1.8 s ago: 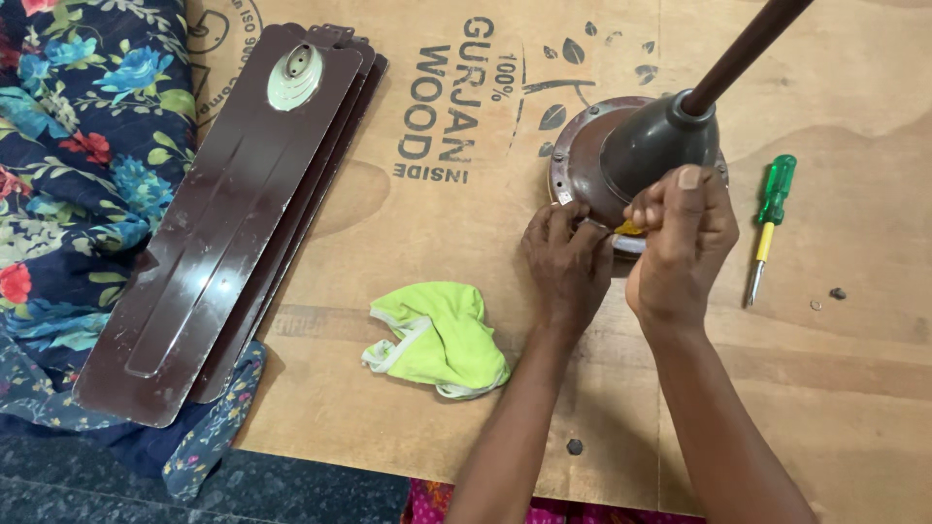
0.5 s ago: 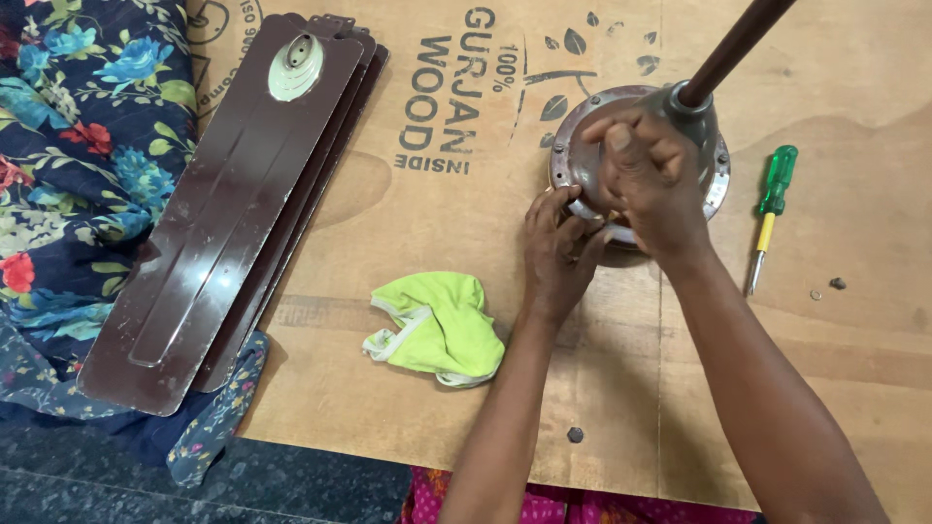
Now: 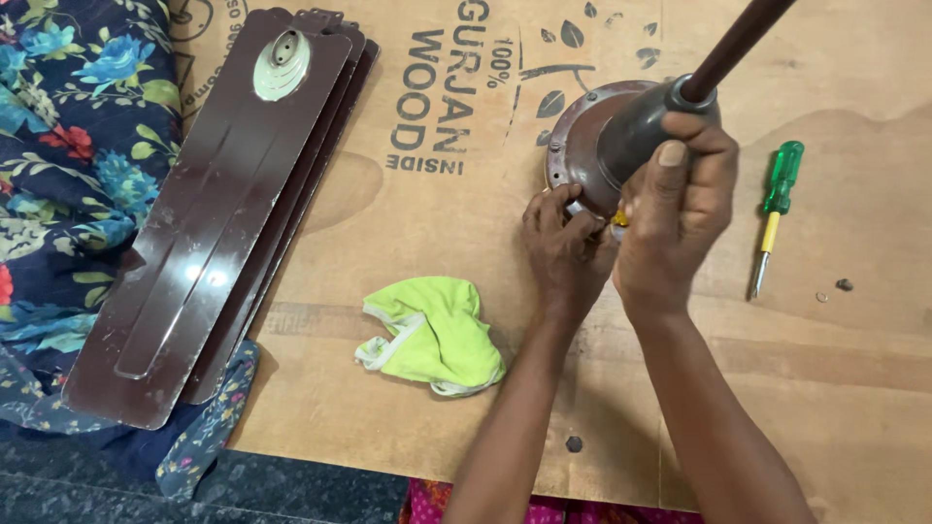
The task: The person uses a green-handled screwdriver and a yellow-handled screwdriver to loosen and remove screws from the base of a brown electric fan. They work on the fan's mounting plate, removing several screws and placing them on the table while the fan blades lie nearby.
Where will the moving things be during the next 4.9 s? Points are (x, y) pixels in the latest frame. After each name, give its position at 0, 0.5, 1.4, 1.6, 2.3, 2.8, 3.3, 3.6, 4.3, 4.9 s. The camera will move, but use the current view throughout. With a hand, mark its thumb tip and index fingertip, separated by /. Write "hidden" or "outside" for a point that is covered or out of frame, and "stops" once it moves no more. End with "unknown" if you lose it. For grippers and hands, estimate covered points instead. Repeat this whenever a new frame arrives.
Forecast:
yellow-handled tester screwdriver: (622, 217) (631, 213) (617, 197) (633, 193) (657, 187) (705, 194) (734, 203) (748, 205) stops
brown fan motor with downrod: (635, 153) (640, 154) (657, 156) (657, 157) (658, 156) (663, 155) (662, 157) (661, 157) (663, 157) (670, 151)
left hand: (605, 232)/(596, 225) (602, 234)/(594, 225) (604, 231)/(594, 222) (617, 237)/(586, 182) (583, 204)/(565, 157) (597, 196)/(570, 167) (622, 204)/(560, 155) (628, 211)/(559, 162) (641, 218)/(572, 161) (702, 184)/(632, 93)
right hand: (671, 149)/(659, 140) (676, 122)/(655, 130) (639, 103)/(609, 107) (654, 112)/(617, 123) (676, 143)/(671, 142) (674, 188)/(694, 170) (700, 193)/(726, 183) (714, 194)/(738, 188) (717, 200)/(742, 192) (719, 203)/(742, 193)

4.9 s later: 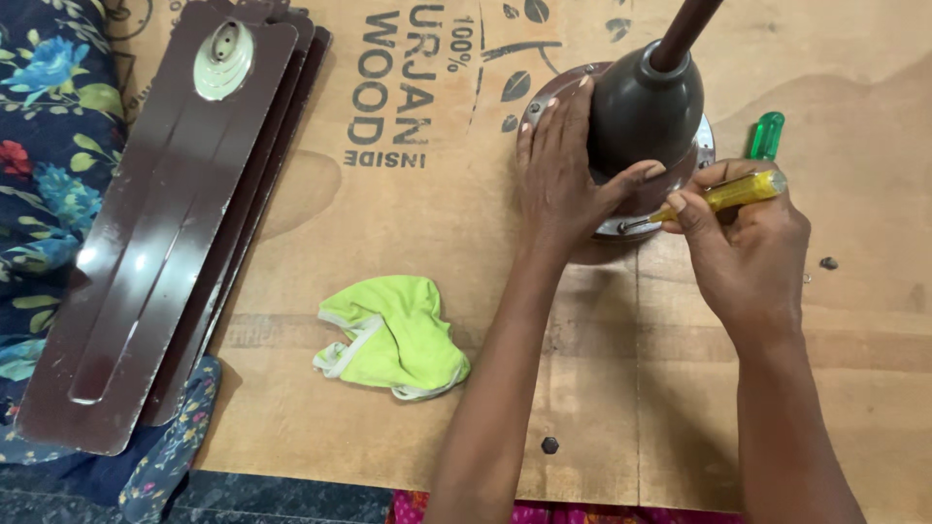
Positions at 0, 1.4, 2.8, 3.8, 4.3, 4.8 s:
yellow-handled tester screwdriver: (708, 201) (694, 215) (675, 211) (681, 184) (686, 184) (658, 174)
left hand: (662, 172)/(584, 80) (655, 177)/(580, 87) (648, 186)/(586, 78) (698, 202)/(713, 179) (708, 211)/(704, 182) (682, 190)/(663, 165)
right hand: (675, 194)/(699, 182) (666, 218)/(677, 195) (663, 237)/(642, 207) (659, 224)/(659, 200) (675, 218)/(667, 194) (644, 221)/(644, 185)

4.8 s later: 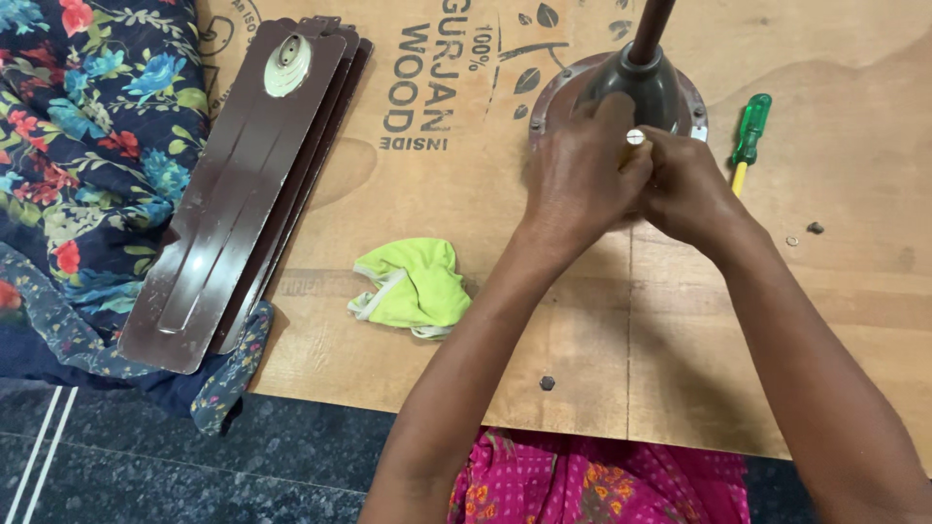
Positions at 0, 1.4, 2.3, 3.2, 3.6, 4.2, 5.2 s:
yellow-handled tester screwdriver: (633, 143) (609, 287) stops
green-handled screwdriver: (743, 162) (729, 161) (759, 135) (721, 138) (722, 140) (696, 149) hidden
brown fan motor with downrod: (622, 111) (610, 121) (609, 119) (606, 119) (605, 119) (605, 121) (576, 112)
left hand: (640, 147)/(619, 125) (649, 123)/(584, 59) (658, 125)/(581, 58) (659, 130)/(581, 63) (659, 131)/(581, 63) (656, 142)/(580, 69) (781, 80)/(804, 66)
right hand: (621, 184)/(619, 152) (683, 207)/(698, 198) (833, 92)/(772, 127) (778, 102)/(726, 135) (775, 107)/(726, 133) (657, 109)/(679, 141) (619, 118)/(650, 107)

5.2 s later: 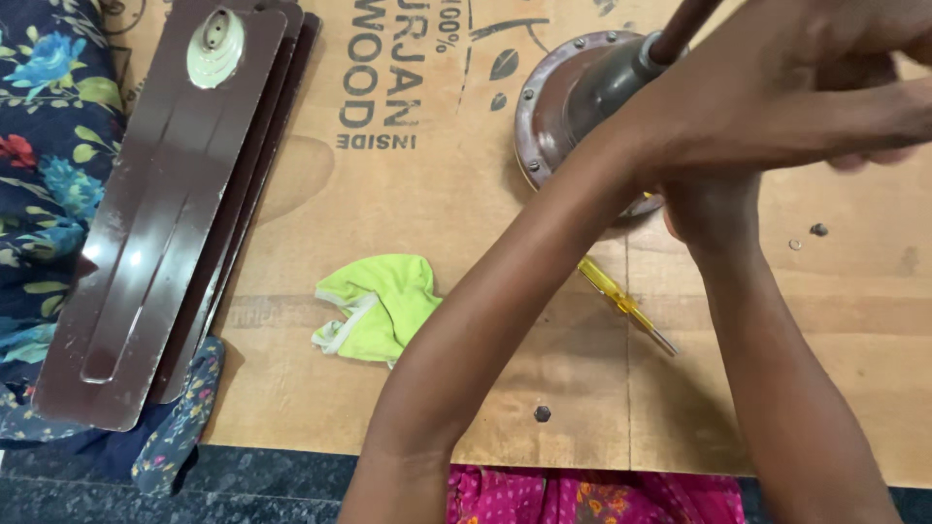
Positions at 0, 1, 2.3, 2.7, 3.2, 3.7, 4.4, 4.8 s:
green-handled screwdriver: hidden hidden (756, 80) (765, 79) (758, 68) (736, 114) (776, 99) (802, 119)
brown fan motor with downrod: (606, 111) (606, 111) (612, 130) (612, 130) (612, 121) (615, 110) (625, 108) (630, 108)
left hand: outside outside (699, 76)/(668, 37) (701, 81)/(674, 41) (698, 75)/(670, 31) (681, 62)/(656, 15) (694, 80)/(638, 12) (704, 68)/(645, 4)
right hand: (651, 119)/(689, 105) (728, 99)/(793, 58) outside/(793, 57) outside/(808, 18) outside/(802, 26) outside/(830, 59) (804, 76)/(760, 124) (830, 82)/(770, 157)

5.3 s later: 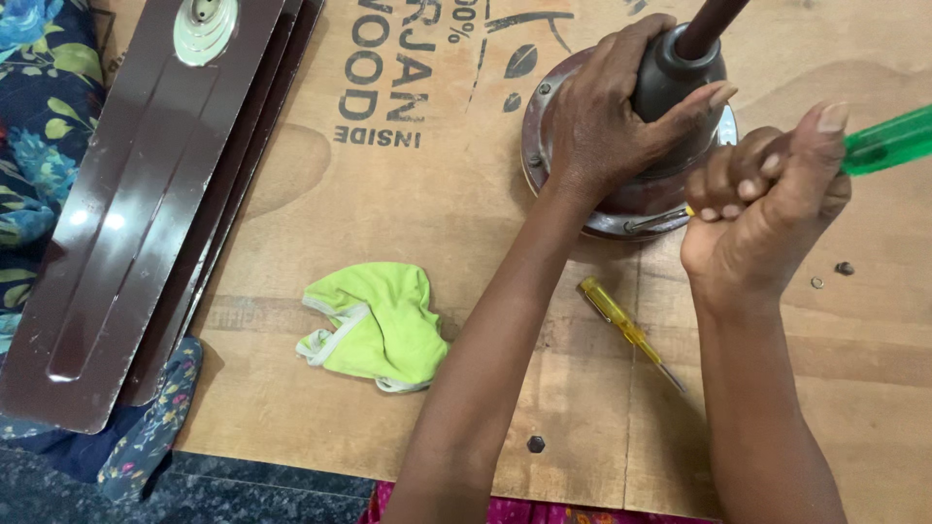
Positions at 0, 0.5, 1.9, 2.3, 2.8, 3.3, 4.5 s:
green-handled screwdriver: (808, 163) (829, 170) (795, 176) (788, 180) (742, 177) (733, 169) (752, 189)
left hand: (725, 99)/(667, 19) (611, 136)/(602, 125) (590, 181)/(573, 122) (597, 174)/(574, 121) stops
right hand: (835, 137)/(769, 201) outside/(863, 162) (818, 134)/(755, 198) (795, 137)/(752, 186) (679, 158)/(700, 159) (665, 178)/(697, 163) (688, 200)/(714, 179)

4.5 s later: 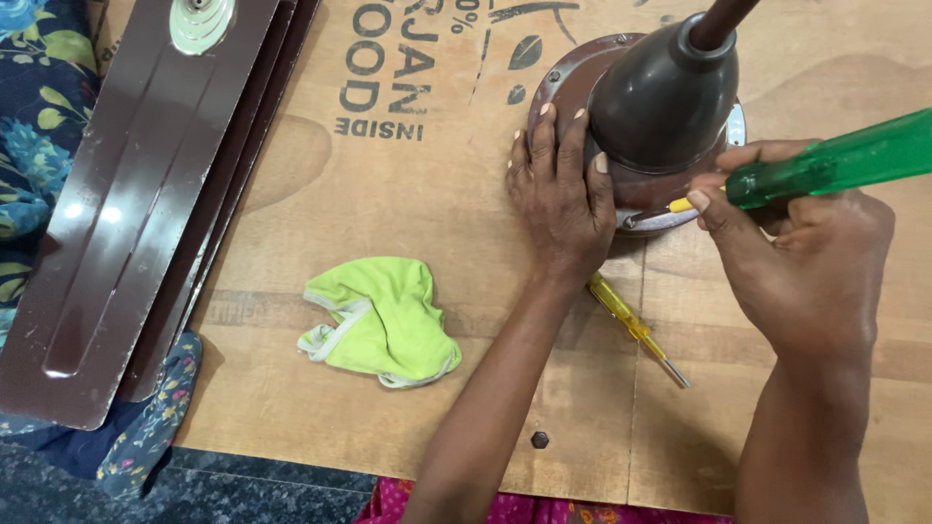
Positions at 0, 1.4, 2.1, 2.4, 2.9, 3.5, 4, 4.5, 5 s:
green-handled screwdriver: (765, 182) (752, 189) (750, 191) (752, 189) (753, 188) (757, 201) (765, 213) (765, 187) (742, 180)
left hand: (598, 163)/(580, 112) (595, 166)/(577, 115) (594, 166)/(576, 116) (593, 165)/(575, 115) (594, 165)/(576, 115) (596, 168)/(577, 115) (594, 168)/(578, 116) (596, 164)/(579, 111) (657, 228)/(659, 199)
right hand: (697, 193)/(725, 171) (679, 197)/(708, 174) (680, 195)/(711, 174) (680, 195)/(712, 170) (681, 192)/(712, 171) (687, 211)/(711, 176) (698, 225)/(708, 179) (696, 207)/(720, 164) (672, 204)/(685, 180)

